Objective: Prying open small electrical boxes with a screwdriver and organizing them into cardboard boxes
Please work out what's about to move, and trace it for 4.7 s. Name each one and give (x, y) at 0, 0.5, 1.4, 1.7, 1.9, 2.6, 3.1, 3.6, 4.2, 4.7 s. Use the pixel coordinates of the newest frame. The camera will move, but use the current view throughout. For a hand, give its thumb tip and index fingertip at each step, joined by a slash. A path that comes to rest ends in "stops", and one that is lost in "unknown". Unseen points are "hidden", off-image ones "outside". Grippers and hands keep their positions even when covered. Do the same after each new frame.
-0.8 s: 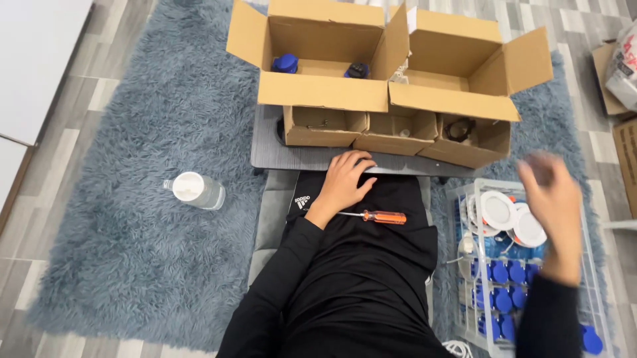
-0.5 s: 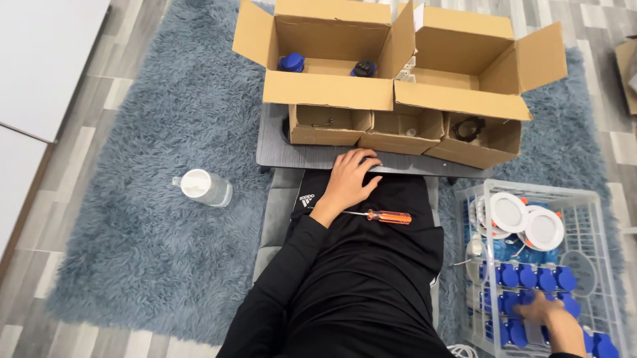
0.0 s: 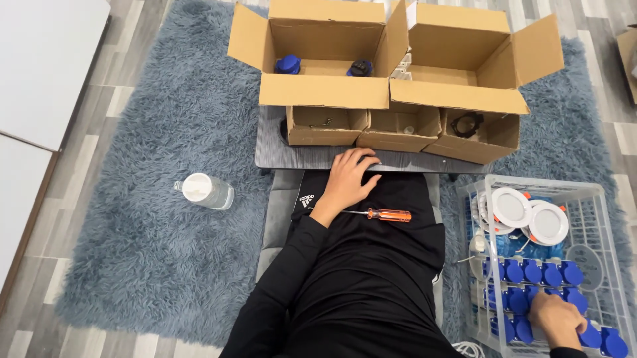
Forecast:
white electrical socket box with blue cap: hidden (541, 221) (355, 154) (356, 151) (354, 152) (354, 158) (353, 160) (355, 162) stops
left hand: (377, 176)/(376, 161) (379, 177)/(378, 161) (359, 170)/(350, 141) (360, 166)/(349, 140) (356, 163)/(349, 141) (349, 156)/(352, 147) (350, 156)/(348, 150) (364, 157)/(350, 152) (363, 158)/(348, 155) (357, 159)/(360, 150)
right hand: (540, 316)/(543, 315) (527, 229)/(552, 214) (404, 160)/(408, 149) (378, 172)/(380, 159) (378, 172)/(380, 161) (369, 170)/(370, 158) (381, 173)/(383, 157) (352, 174)/(363, 150) stops

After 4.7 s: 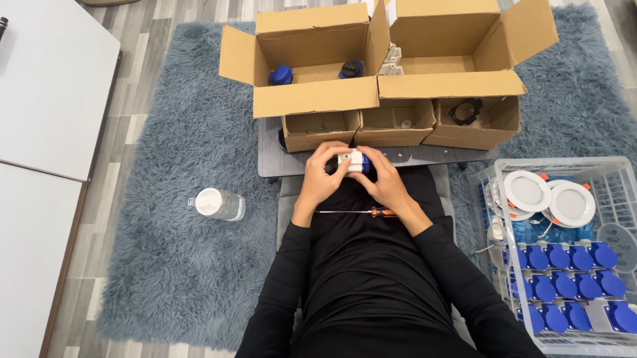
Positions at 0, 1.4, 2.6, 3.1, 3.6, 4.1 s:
orange-handled screwdriver: (372, 212) (372, 212) (372, 212) (372, 212) (383, 207) (433, 180)
left hand: (350, 160)/(353, 150) (349, 163)/(353, 151) (386, 150)/(386, 134) (365, 168)/(362, 154) stops
right hand: (351, 174)/(359, 148) (350, 174)/(357, 149) (352, 176)/(359, 153) (374, 196)/(375, 173) (401, 214)/(399, 204) (464, 185)/(460, 177)

